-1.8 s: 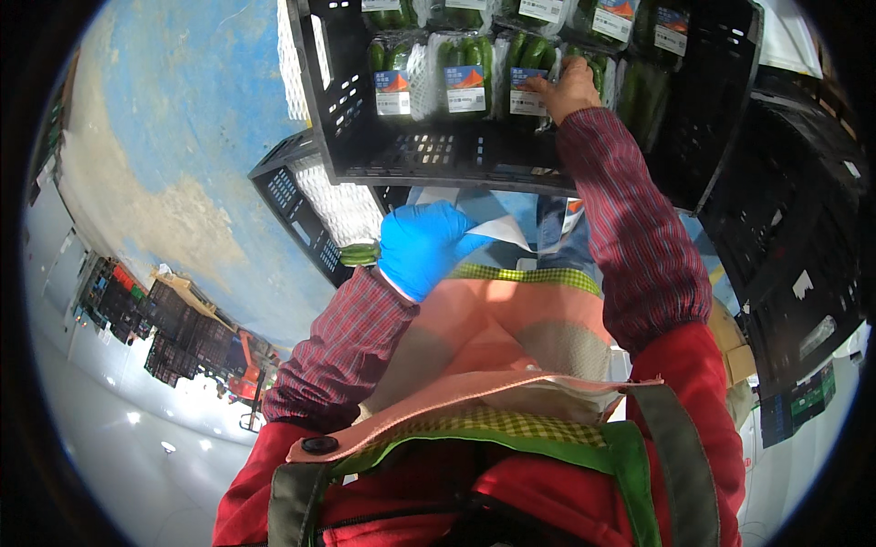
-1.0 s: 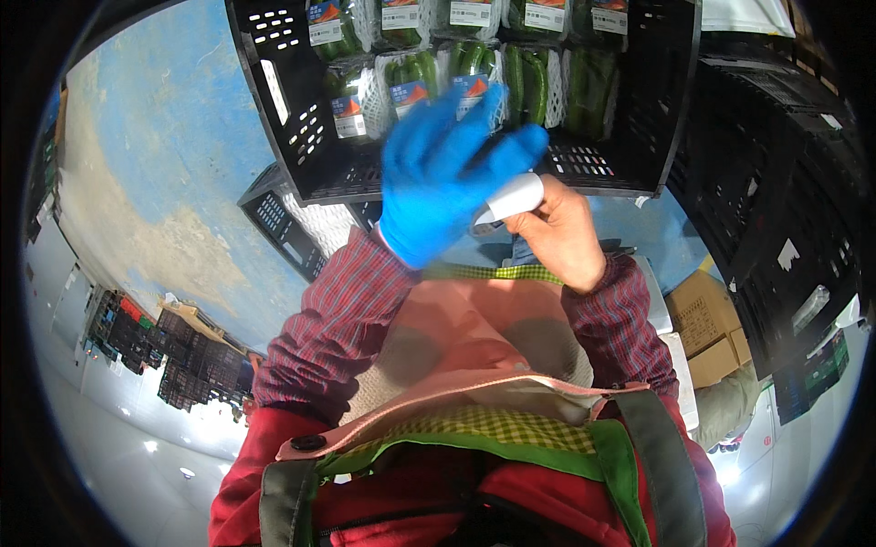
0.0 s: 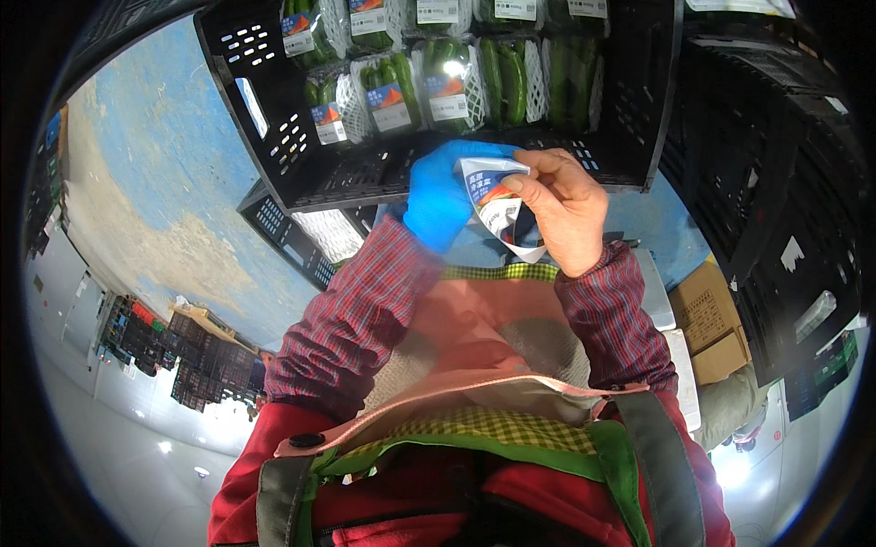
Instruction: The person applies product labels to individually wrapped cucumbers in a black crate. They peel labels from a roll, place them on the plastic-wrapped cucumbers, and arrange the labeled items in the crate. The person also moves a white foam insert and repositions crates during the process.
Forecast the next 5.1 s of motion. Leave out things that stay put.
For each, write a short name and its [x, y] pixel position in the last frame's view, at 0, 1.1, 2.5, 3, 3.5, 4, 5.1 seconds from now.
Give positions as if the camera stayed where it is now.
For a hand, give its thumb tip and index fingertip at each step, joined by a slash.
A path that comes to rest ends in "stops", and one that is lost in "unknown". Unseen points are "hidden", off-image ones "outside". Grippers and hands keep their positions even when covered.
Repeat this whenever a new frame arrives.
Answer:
strip of product labels: [506, 216] [460, 214] [540, 229] [518, 219] [463, 229] [567, 270] [829, 414]
blue and orange product label: [493, 187] [522, 96] [512, 98] stops
blue and orange product label: hidden hidden [536, 210] [576, 91] [580, 92] [569, 105] [569, 105]
left hand: [500, 172]/[503, 156] [460, 242]/[451, 226] [529, 196]/[532, 179] [488, 254]/[470, 248] [481, 249]/[475, 236] [530, 320]/[529, 316] unknown
right hand: [513, 185]/[514, 165] [516, 82]/[545, 69] [554, 199]/[561, 176] [585, 75]/[587, 68] [598, 91]/[603, 72] [633, 263]/[546, 151] unknown

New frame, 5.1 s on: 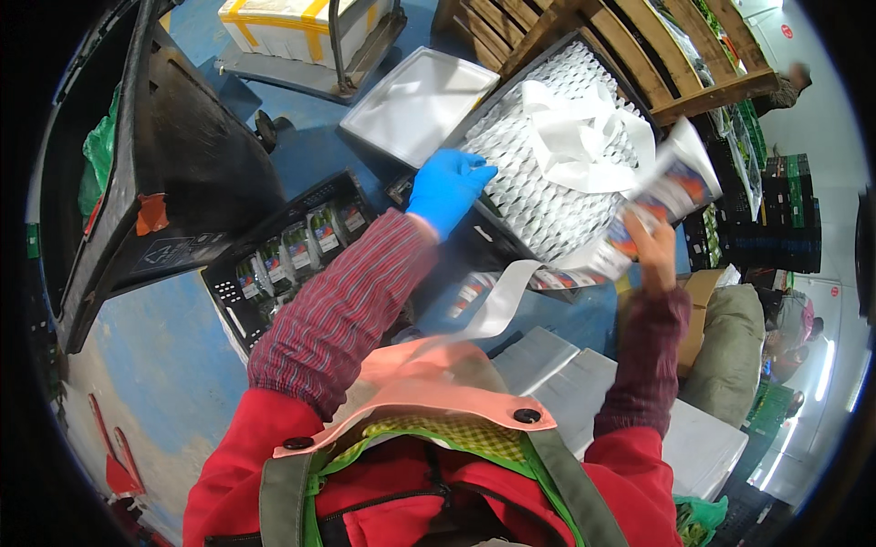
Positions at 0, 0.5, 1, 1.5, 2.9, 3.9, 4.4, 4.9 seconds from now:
strip of product labels: [632, 230] [728, 152] [551, 201] [732, 205] [566, 197] hidden hidden [398, 286]
white foam net sheet: hidden hidden hidden hidden [220, 351] [244, 328] [238, 325] [219, 391]
left hand: [488, 170]/[477, 164] [438, 229]/[442, 217] [502, 158]/[477, 129] [519, 160]/[503, 149] [318, 379]/[319, 377] [314, 386]/[318, 380] [315, 391]/[326, 385] [312, 388]/[327, 381]
right hand: [629, 221]/[622, 213] [712, 101]/[709, 114] [569, 182]/[572, 169] [779, 167]/[791, 166] [488, 134]/[495, 113] [263, 336]/[271, 331] [257, 330]/[264, 325] [212, 376]/[213, 363]

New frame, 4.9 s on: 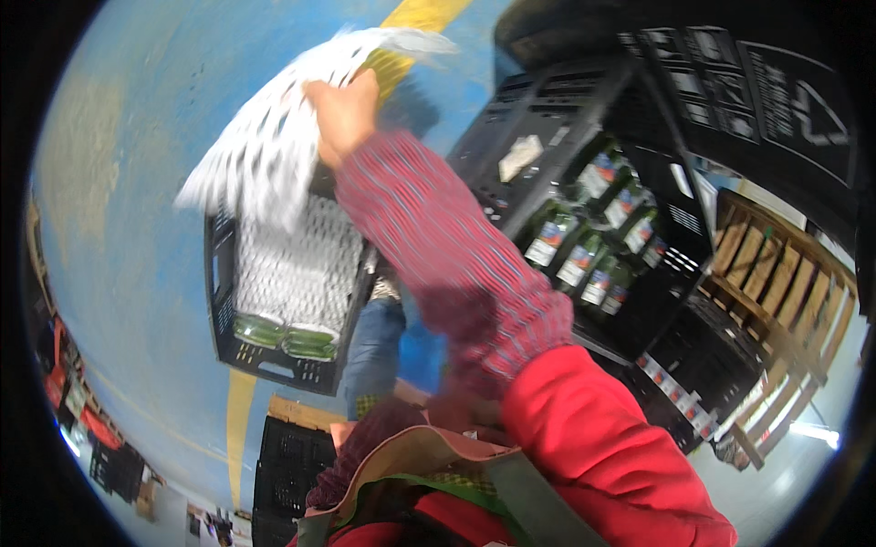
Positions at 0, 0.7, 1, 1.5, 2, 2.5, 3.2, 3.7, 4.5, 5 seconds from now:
white foam net sheet: [281, 130] [592, 177] [593, 212] [587, 213] [580, 204] [680, 222] [643, 242] [602, 223] [608, 241] [608, 241]
white foam net sheet: hidden [540, 250] [546, 224] [556, 170] [564, 100] [571, 221] [553, 191] stops
left hand: [443, 325]/[453, 326] [515, 323]/[540, 310] [556, 290]/[538, 264] [504, 231]/[477, 230] [483, 215]/[466, 208] [491, 199]/[482, 192] [577, 286]/[573, 289] [590, 287]/[587, 304] [293, 347]/[281, 324] [275, 321]/[279, 313]
right hand: [303, 84]/[331, 67] [664, 217]/[660, 202] [652, 219]/[653, 204] [661, 230]/[662, 215] [660, 218]/[657, 207] [725, 287]/[727, 267] [693, 251]/[698, 263] [657, 223]/[664, 215] [384, 350]/[373, 319] [308, 356]/[292, 317]

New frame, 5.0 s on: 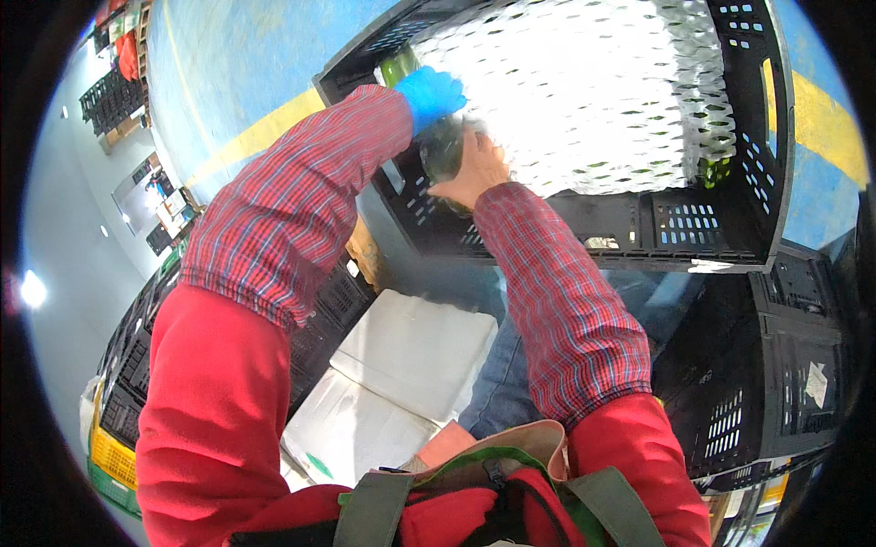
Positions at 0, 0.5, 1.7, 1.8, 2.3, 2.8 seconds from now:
wrapped cucumber pack: [401, 71] [398, 86] [662, 503] [714, 485] [741, 492] [751, 420]
wrapped cucumber pack: [445, 157] [441, 174] [717, 471] [717, 500] [815, 379] [817, 359]
left hand: [440, 102]/[455, 99] [424, 119]/[429, 124] outside/[773, 454] [765, 503]/[798, 418] [752, 480]/[758, 447] [772, 400]/[779, 378]
right hand: [440, 185]/[472, 124] [447, 188]/[460, 167] [681, 518]/[715, 492] [698, 537]/[723, 514] [840, 364]/[845, 354] [812, 369]/[803, 354]

